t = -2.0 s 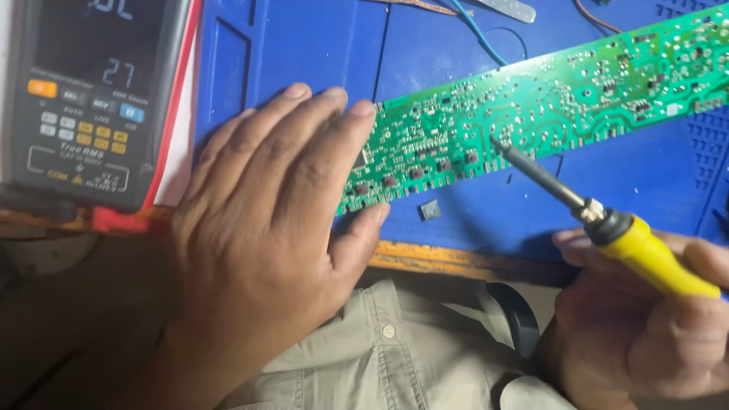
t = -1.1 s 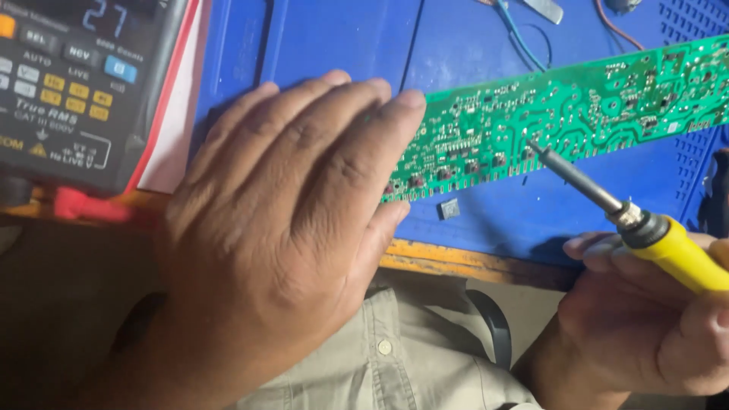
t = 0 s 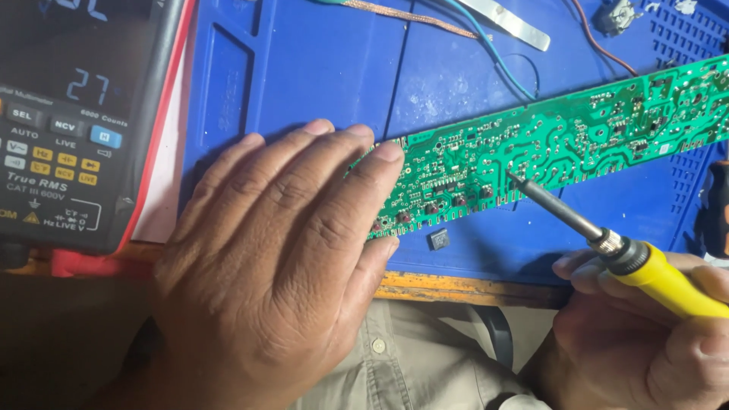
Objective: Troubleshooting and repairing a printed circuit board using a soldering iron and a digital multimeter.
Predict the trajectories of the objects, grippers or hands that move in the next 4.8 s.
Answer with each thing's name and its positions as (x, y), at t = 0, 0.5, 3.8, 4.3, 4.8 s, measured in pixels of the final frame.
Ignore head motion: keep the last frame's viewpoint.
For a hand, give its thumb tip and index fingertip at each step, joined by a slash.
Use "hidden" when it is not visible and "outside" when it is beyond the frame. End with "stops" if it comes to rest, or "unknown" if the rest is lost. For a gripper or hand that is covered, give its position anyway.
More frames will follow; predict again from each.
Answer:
long green circuit board: (539, 146) (540, 144) (520, 119) stops
red multimeter probe: hidden hidden outside outside (238, 54)
black multimeter probe: hidden hidden outside outside (203, 36)
left hand: (388, 214)/(386, 150) (391, 204)/(388, 143) outside (179, 124)/(176, 53) unknown

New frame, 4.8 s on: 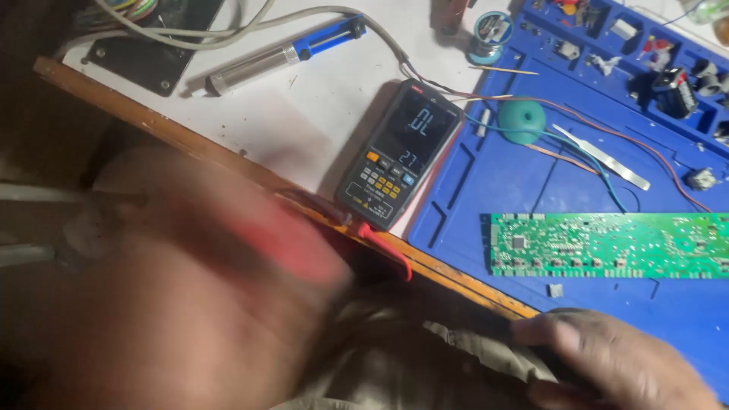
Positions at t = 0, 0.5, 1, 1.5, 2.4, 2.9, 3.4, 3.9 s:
red multimeter probe: (479, 176) (550, 318) outside (679, 347) (662, 345) (662, 347) stops
black multimeter probe: (465, 165) (523, 307) (496, 264) (402, 286) (525, 279) (528, 287) stops
right hand: (563, 399)/(525, 327) (523, 303)/(536, 294) (712, 401)/(698, 339) (641, 317)/(656, 296) (628, 314)/(643, 300) (626, 316)/(643, 300) (631, 319)/(648, 303) (629, 324)/(644, 303)

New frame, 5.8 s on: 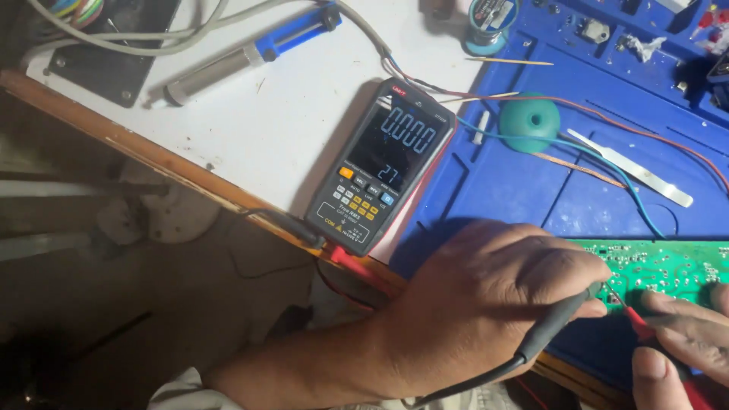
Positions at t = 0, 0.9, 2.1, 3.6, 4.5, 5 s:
red multimeter probe: hidden outside (692, 395) outside stops
black multimeter probe: (556, 318) (535, 326) (549, 321) (544, 325) (549, 339) (545, 338)
left hand: (601, 300)/(597, 285) (601, 301)/(598, 277) (603, 311)/(600, 285) (613, 319)/(602, 287) (618, 320)/(614, 293) (621, 319)/(616, 297)

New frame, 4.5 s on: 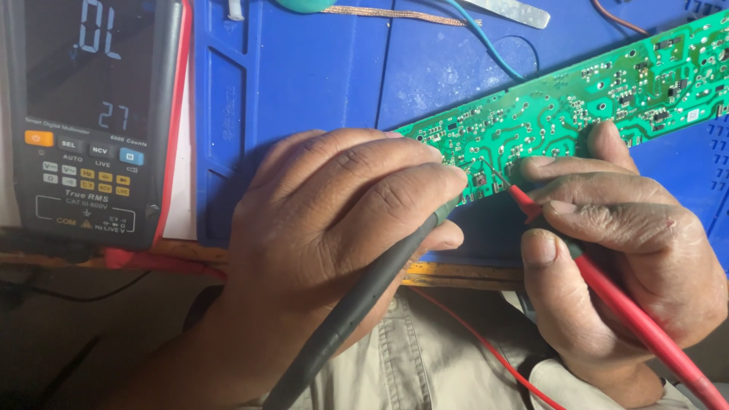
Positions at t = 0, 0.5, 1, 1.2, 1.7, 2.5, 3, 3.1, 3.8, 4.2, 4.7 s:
long green circuit board: (526, 130) (526, 130) (526, 130) (526, 130) (526, 130) (526, 130) (536, 125) (535, 125) (503, 166) stops
red multimeter probe: (592, 274) (592, 274) (589, 274) (588, 274) (587, 285) (598, 284) outside outside outside (706, 324) (593, 294)
black multimeter probe: (384, 271) (381, 271) (400, 261) (381, 281) (381, 280) (390, 284) (382, 283) (383, 281) (335, 226) (375, 254) (362, 250)
left hand: (455, 217)/(449, 182) (462, 213)/(449, 187) (455, 226)/(438, 193) (456, 238)/(447, 193) (457, 227)/(446, 192) (458, 237)/(448, 201) (454, 239)/(446, 195) (454, 245)/(444, 191) (426, 210)/(426, 147) (474, 241)/(458, 180) (466, 234)/(449, 191)

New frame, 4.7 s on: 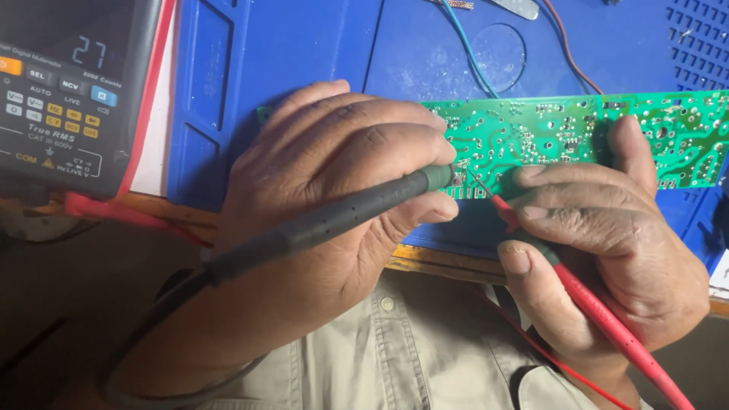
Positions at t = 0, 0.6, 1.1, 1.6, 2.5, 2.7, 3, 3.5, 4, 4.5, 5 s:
red multimeter probe: (573, 285) (576, 282) (575, 284) (574, 286) (574, 240) (574, 273) (569, 290) (578, 279) (576, 276) (568, 254) (569, 243)
black multimeter probe: (351, 211) (356, 208) (361, 207) (369, 204) (401, 174) (393, 192) (352, 219) (358, 225) (372, 255) (413, 243) (419, 231)
left hand: (456, 199)/(443, 161) (453, 200)/(440, 159) (456, 198)/(438, 161) (454, 209)/(438, 168) (444, 194)/(425, 170) (452, 206)/(433, 177) (446, 216)/(434, 173) (457, 211)/(444, 174) (469, 215)/(448, 185) (466, 223)/(441, 193) (467, 214)/(438, 186)
right hand: (515, 238)/(531, 225) (516, 236)/(530, 226) (511, 232)/(527, 224) (512, 235)/(526, 225) (530, 210)/(541, 188) (520, 224)/(535, 215) (508, 235)/(523, 230) (522, 239)/(535, 219) (517, 234)/(531, 218) (523, 225)/(531, 198) (528, 219)/(534, 192)

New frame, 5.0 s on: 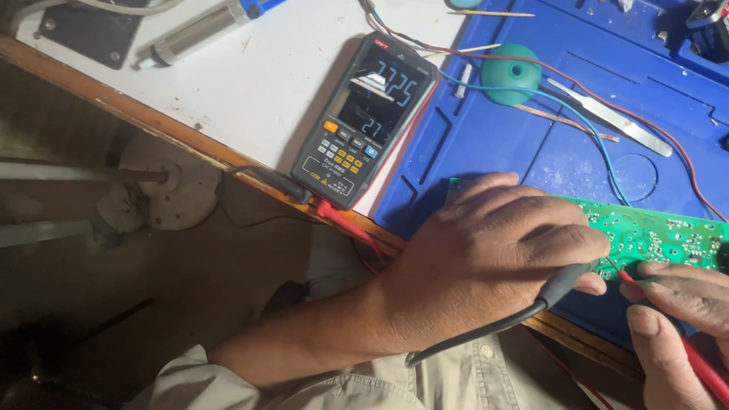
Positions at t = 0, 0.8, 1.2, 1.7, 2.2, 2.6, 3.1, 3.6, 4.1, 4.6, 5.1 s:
red multimeter probe: (685, 345) (689, 369) (691, 369) (687, 367) (687, 370) (679, 352) (687, 374) (697, 366) (693, 366) (681, 363) (682, 350)
black multimeter probe: (564, 282) (506, 271) (510, 274) (517, 270) (526, 268) (549, 261) (520, 278) (513, 288) (516, 293) (547, 289) (555, 281)
left hand: (606, 279)/(590, 252) (591, 274)/(579, 247) (595, 270)/(582, 249) (599, 271)/(582, 248) (602, 278)/(585, 251) (593, 277)/(574, 255) (600, 287)/(586, 255) (596, 286)/(587, 259) (596, 282)/(587, 260) (596, 291)/(589, 265) (595, 284)/(578, 259)
right hand: (641, 313)/(650, 290) (630, 325)/(644, 310) (635, 325)/(643, 314) (630, 321)/(642, 310) (624, 319)/(641, 310) (628, 313)/(643, 298) (626, 324)/(641, 314) (635, 326)/(649, 306) (632, 323)/(643, 304) (631, 322)/(643, 299) (641, 318)/(641, 295)

